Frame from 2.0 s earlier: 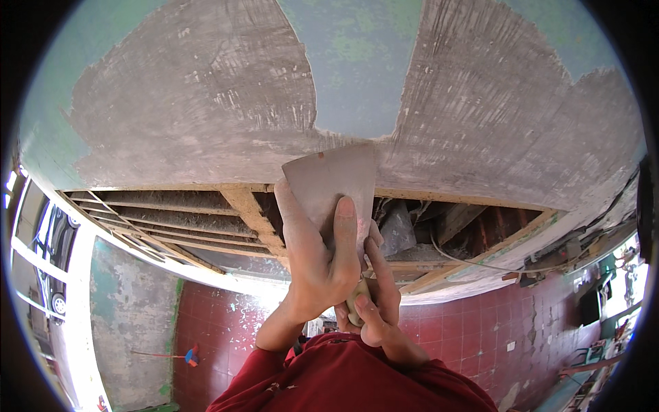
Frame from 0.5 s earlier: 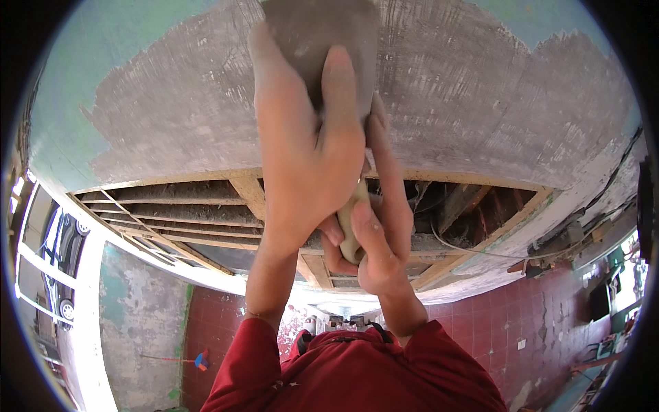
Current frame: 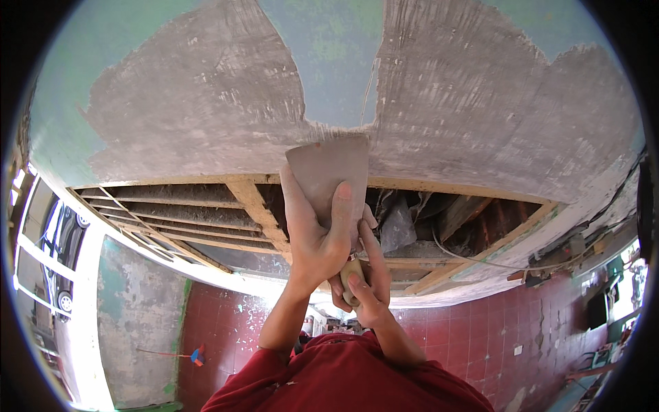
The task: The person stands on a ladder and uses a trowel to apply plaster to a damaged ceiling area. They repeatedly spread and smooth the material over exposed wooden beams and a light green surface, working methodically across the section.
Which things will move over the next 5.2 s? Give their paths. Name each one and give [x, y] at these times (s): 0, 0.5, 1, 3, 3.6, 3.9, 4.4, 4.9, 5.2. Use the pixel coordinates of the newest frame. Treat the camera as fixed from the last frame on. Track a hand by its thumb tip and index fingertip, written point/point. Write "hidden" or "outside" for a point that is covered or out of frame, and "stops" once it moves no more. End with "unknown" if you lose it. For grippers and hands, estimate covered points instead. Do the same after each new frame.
metal scraper trowel with wooden handle: [336, 201] [334, 188] [335, 184] [330, 201] [331, 193] [329, 190] [332, 187] [336, 178] [336, 161]
left hand: [349, 188]/[314, 153] [347, 176]/[316, 142] [345, 171]/[309, 137] [342, 178]/[297, 140] [339, 178]/[305, 144] [340, 176]/[305, 141] [346, 173]/[306, 139] [350, 168]/[311, 129] [352, 151]/[298, 111]
right hand: [352, 276]/[352, 225] [346, 280]/[349, 265] [348, 277]/[334, 276] [353, 283]/[333, 286] [355, 274]/[336, 280] [356, 272]/[337, 277] [351, 292]/[334, 284] [354, 288]/[339, 298] [360, 279]/[343, 291]

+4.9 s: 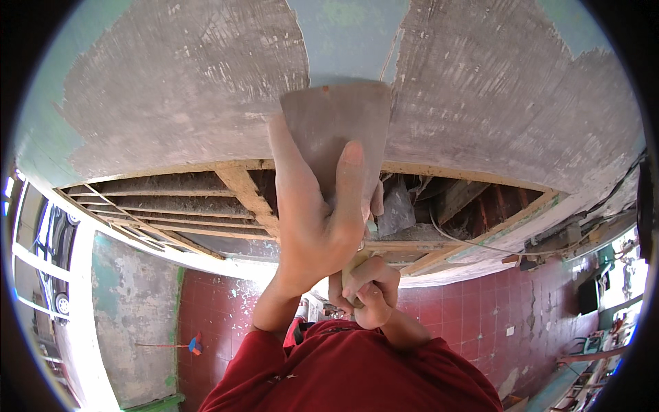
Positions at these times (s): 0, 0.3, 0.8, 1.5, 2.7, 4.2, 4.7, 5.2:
metal scraper trowel with wooden handle: [340, 163] [341, 144] [337, 171] [336, 174] [336, 159] [336, 159] [340, 139] [341, 129]
left hand: [359, 152]/[311, 107] [363, 133]/[297, 87] [353, 153]/[292, 113] [351, 152]/[298, 110] [349, 136]/[315, 104] [356, 130]/[320, 98] [361, 119]/[326, 89] [366, 99]/[321, 70]
right hand: [359, 281]/[343, 292] [366, 272]/[349, 286] [359, 279]/[343, 290] [358, 279]/[336, 287] [360, 274]/[332, 276] [361, 274]/[339, 275] [370, 268]/[340, 269] [374, 264]/[347, 265]

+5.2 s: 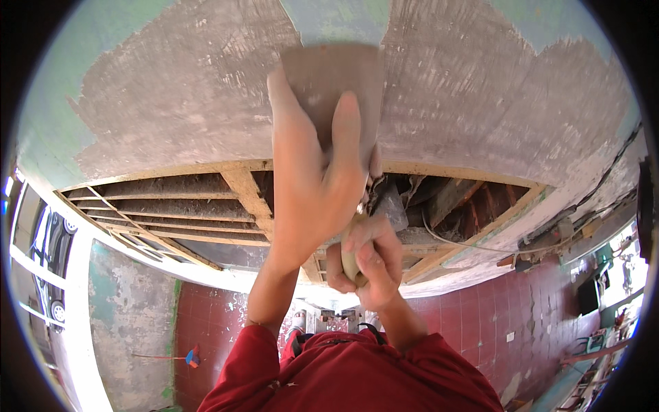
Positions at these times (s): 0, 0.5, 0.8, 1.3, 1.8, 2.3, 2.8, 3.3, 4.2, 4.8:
metal scraper trowel with wooden handle: [336, 128] [339, 148] [336, 152] [329, 139] [333, 152] [335, 128] [329, 159] [363, 253] [310, 206] [300, 199]
left hand: [356, 102]/[319, 80] [357, 117]/[321, 95] [349, 125]/[317, 106] [345, 120]/[299, 87] [348, 123]/[316, 97] [351, 107]/[320, 80] [326, 144]/[304, 113] [262, 291]/[245, 268] [315, 207]/[329, 193] [309, 167]/[317, 144]
right hand: [367, 248]/[343, 249] [374, 253]/[350, 257] [369, 259]/[348, 263] [359, 253]/[336, 256] [362, 261]/[344, 264] [365, 249]/[347, 251] [353, 267]/[332, 275] [372, 306]/[362, 311] [323, 300]/[305, 297] [295, 306]/[299, 307]

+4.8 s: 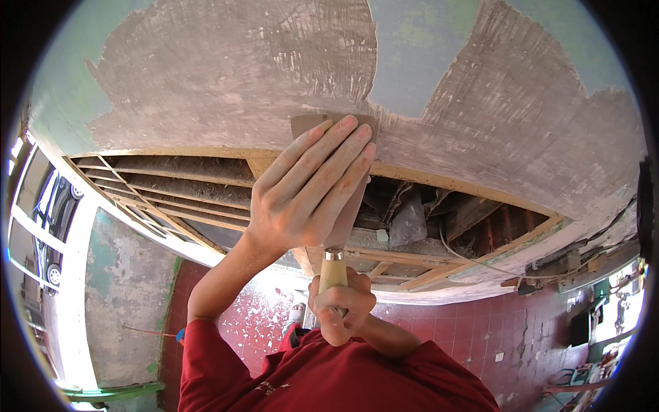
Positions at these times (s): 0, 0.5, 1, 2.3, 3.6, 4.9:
metal scraper trowel with wooden handle: [336, 201] [335, 194] [336, 192] [341, 180] [348, 187] [418, 189]
left hand: [350, 168]/[364, 146] [351, 162]/[368, 145] [352, 159]/[369, 141] [355, 147]/[375, 122] [360, 156]/[377, 136] [444, 164]/[459, 139]
right hand: [312, 310]/[316, 311] [313, 309]/[313, 309] [313, 312]/[312, 311] [318, 294]/[319, 297] [348, 299]/[348, 303] [384, 273]/[395, 221]

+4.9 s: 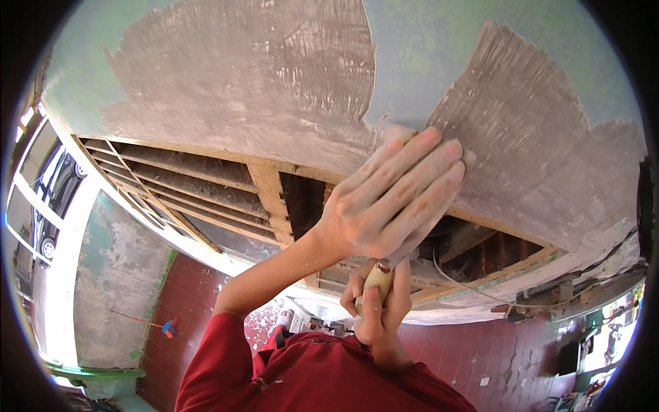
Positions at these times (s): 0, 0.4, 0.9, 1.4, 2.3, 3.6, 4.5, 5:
metal scraper trowel with wooden handle: [407, 209] [409, 200] [411, 199] [413, 190] [439, 161] [466, 128] [472, 83] [414, 218]
left hand: [435, 187]/[451, 163] [440, 174]/[455, 150] [444, 170]/[456, 146] [447, 153]/[463, 131] [465, 136]/[484, 98] [489, 60]/[488, 4] [462, 21]/outside [430, 192]/[446, 160]
right hand: [367, 288]/[383, 238] [365, 278]/[385, 231] [362, 277]/[386, 229] [367, 269]/[386, 221] [392, 259]/[422, 199] [431, 235]/[464, 163] [427, 209]/[460, 128] [379, 283]/[406, 233]

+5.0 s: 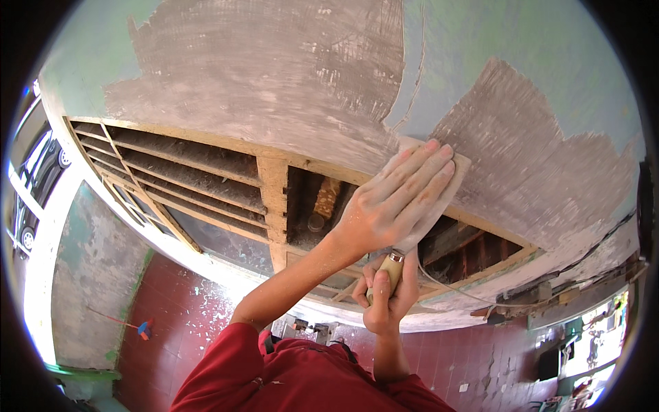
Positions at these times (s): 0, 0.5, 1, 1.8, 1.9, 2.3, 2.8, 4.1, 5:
metal scraper trowel with wooden handle: [415, 211] [347, 217] [339, 196] [332, 187] [333, 187] [334, 183] [328, 189] [327, 184] [335, 188]
left hand: [429, 188]/[446, 160] [352, 207]/[368, 188] [347, 179]/[366, 162] [352, 168]/[365, 154] [354, 168]/[367, 152] [355, 166]/[372, 149] [348, 171]/[363, 151] [346, 162]/[362, 144] [361, 156]/[370, 145]
right hand: [382, 270]/[404, 227] [348, 275]/[329, 244] [330, 256]/[309, 227] [316, 256]/[301, 222] [315, 254]/[301, 220] [317, 252]/[300, 216] [314, 272]/[320, 218] [323, 265]/[319, 215] [331, 266]/[325, 216]

